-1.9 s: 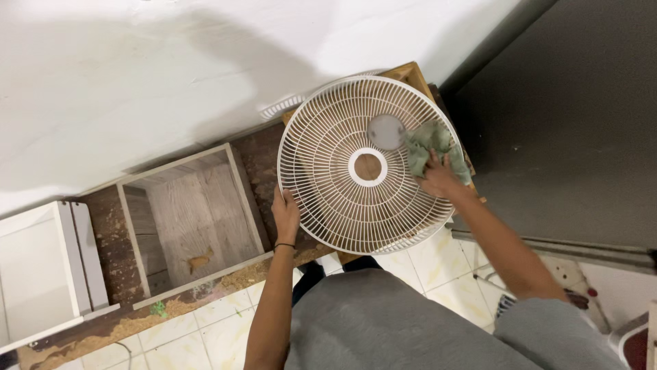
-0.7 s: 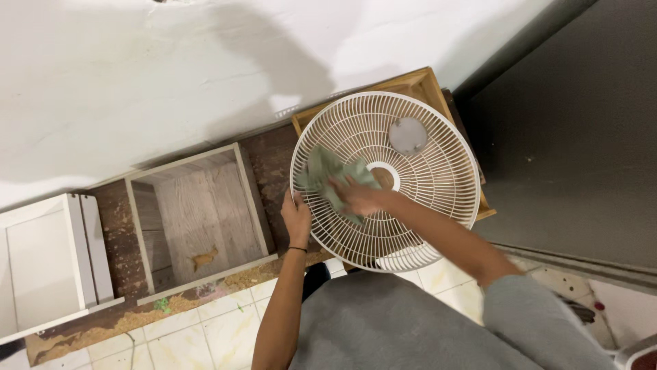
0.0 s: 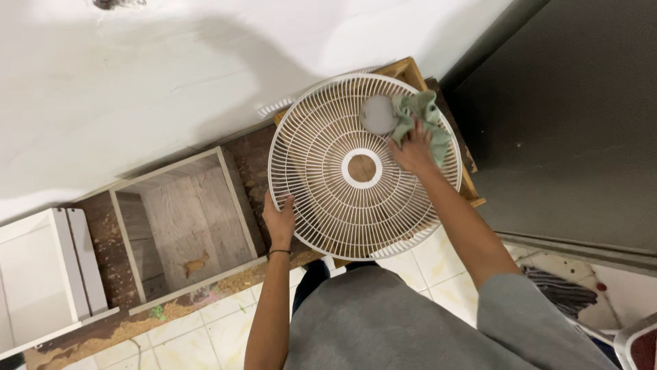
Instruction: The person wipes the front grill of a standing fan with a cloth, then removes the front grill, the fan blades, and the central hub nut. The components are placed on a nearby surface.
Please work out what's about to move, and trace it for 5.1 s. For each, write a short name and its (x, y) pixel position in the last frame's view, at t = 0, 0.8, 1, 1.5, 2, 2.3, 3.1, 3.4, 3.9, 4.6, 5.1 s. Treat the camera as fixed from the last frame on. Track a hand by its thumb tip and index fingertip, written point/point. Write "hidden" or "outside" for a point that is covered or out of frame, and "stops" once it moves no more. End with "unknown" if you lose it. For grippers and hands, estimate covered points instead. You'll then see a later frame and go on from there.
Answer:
green cloth: (421, 121) (388, 99) (354, 111) (379, 164) (371, 205) (396, 186) (387, 167) (392, 164) (358, 175) (350, 215) outside
round grey grill cap: (379, 114) (379, 114) (379, 114) (379, 114) (308, 145) (316, 135) (369, 174) (347, 183) (333, 211) (335, 231) hidden
left hand: (289, 197)/(277, 184) (283, 198)/(276, 186) (282, 198)/(275, 186) (281, 200)/(277, 191) (324, 158)/(320, 137) (328, 149)/(331, 140) (354, 167)/(357, 163) (330, 174)/(330, 172) (315, 196)/(314, 193) outside outside
right hand: (388, 142)/(403, 130) (366, 119)/(384, 96) (345, 141)/(353, 136) (374, 198)/(372, 181) (376, 207)/(369, 209) (414, 192)/(400, 187) (399, 149)/(390, 151) (396, 150)/(399, 152) (351, 181)/(359, 153) (336, 196)/(332, 177) outside

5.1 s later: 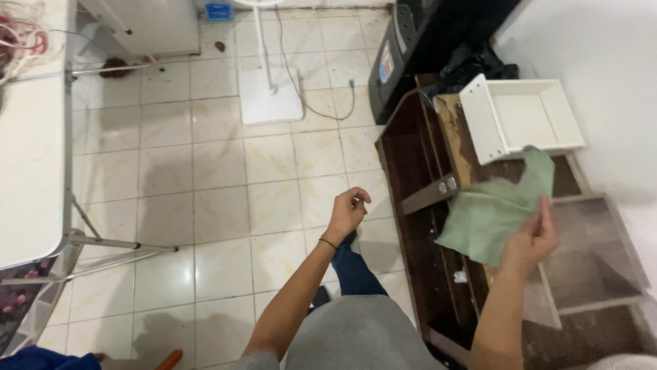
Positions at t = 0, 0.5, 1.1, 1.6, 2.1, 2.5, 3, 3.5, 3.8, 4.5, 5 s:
green cloth: (498, 214) (348, 112) (298, 25) outside outside outside outside outside outside outside outside
white standing fan: (267, 72) (267, 72) (267, 72) (267, 72) outside outside outside outside outside outside outside
left hand: (363, 200)/(369, 199) (338, 106)/(351, 109) (292, 20)/(297, 17) outside outside outside outside outside outside outside outside
right hand: (535, 219)/(543, 199) (361, 101)/(356, 84) (305, 15)/(303, 11) outside outside outside outside outside outside outside outside

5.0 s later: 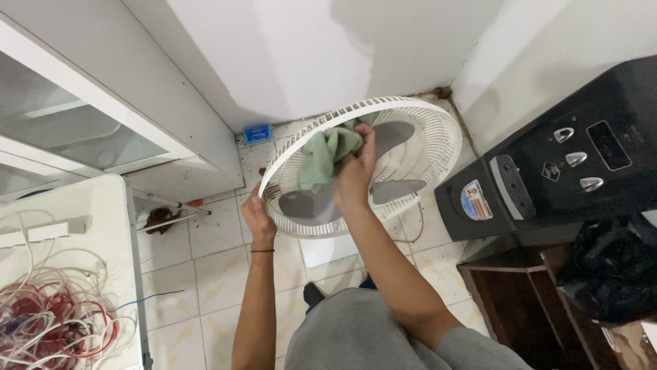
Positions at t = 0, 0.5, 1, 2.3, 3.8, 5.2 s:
green cloth: (326, 154) (337, 151) (422, 134) (474, 143) (405, 196) (334, 209)
grey fan blades: (344, 190) (344, 190) (344, 190) (344, 190) (344, 190) (358, 174)
left hand: (254, 196)/(267, 178) (255, 197)/(267, 180) (261, 193)/(271, 177) (269, 189)/(273, 174) (261, 200)/(269, 185) (308, 206)/(308, 202)
right hand: (333, 156)/(345, 134) (361, 136)/(362, 119) (449, 119)/(444, 110) (488, 134)/(476, 125) (413, 211)/(415, 198) (329, 229)/(327, 214)

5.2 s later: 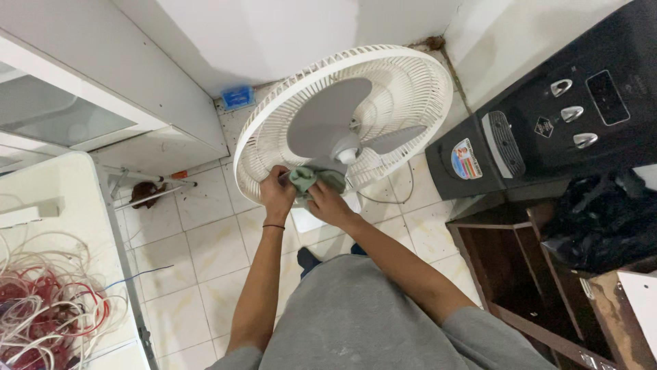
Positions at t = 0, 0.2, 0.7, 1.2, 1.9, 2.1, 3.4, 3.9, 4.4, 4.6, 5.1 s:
green cloth: (312, 180) (315, 183) (324, 198) (331, 193) (387, 188) (452, 176) outside (643, 77) stops
left hand: (288, 175)/(287, 171) (286, 173)/(283, 171) (290, 180)/(280, 171) (287, 194)/(291, 189) (344, 164)/(345, 156) (464, 181)/(444, 142) (655, 130)/outside (439, 128)/(441, 126) (317, 158)/(310, 157) (333, 149)/(322, 149) (338, 144)/(329, 138)
right hand: (311, 199)/(308, 183) (312, 194)/(310, 179) (326, 190)/(322, 179) (345, 194)/(351, 176) (445, 207)/(442, 199) (515, 200)/(513, 185) outside (459, 119)/(452, 118) (352, 156)/(342, 172) (349, 150)/(339, 167) (348, 149)/(341, 165)

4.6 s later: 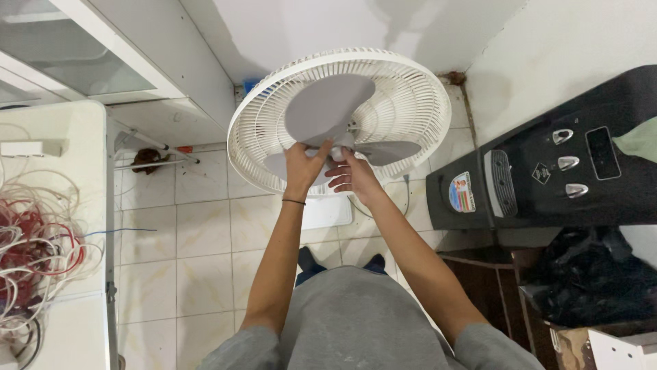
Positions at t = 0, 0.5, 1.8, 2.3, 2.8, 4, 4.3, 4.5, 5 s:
white hub nut: (339, 153) (343, 151) (341, 147) (340, 146) (339, 143) (335, 145) (335, 145) (335, 145) (333, 136)
left hand: (330, 142)/(320, 141) (336, 139)/(329, 132) (334, 135)/(329, 128) (340, 132)/(332, 135) (338, 130)/(331, 124) (342, 168)/(341, 175) (335, 162)/(335, 164) (311, 160)/(308, 163) (315, 143)/(315, 136)
right hand: (346, 148)/(333, 164) (345, 148)/(336, 162) (332, 153)/(346, 159) (348, 144)/(339, 156) (341, 141)/(336, 159) (375, 137)/(378, 139) (370, 139)/(374, 149) (344, 163)/(339, 173) (349, 142)/(348, 151)

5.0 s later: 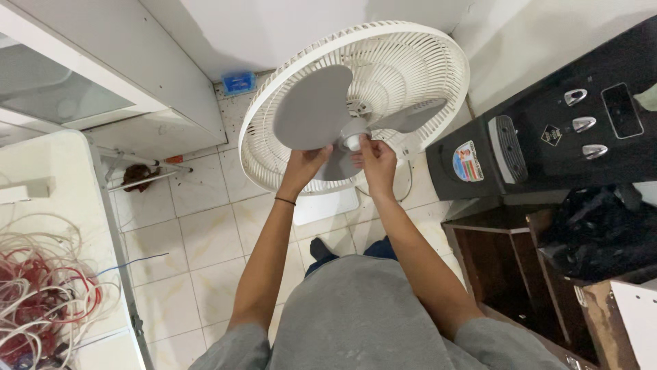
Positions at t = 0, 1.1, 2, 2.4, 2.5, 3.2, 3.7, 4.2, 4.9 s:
white standing fan: (354, 108) (354, 108) (360, 110) (374, 88) stops
white hub nut: (354, 142) (372, 130) (372, 139) (370, 130) (370, 130) (383, 121) (385, 120) (386, 115) (381, 119)
left hand: (330, 148)/(328, 139) (315, 165)/(327, 150) (378, 70)/(387, 77) (357, 24)/(369, 31) (342, 69)/(351, 65) (328, 100)/(327, 104) (334, 105)/(328, 104) stops
right hand: (364, 140)/(363, 149) (363, 144)/(365, 148) (378, 144)/(368, 148) (379, 141)/(366, 148) (380, 141)/(366, 149) (383, 130)/(374, 140) (384, 129)/(373, 136) (381, 123)/(372, 137) (372, 128)/(362, 140)

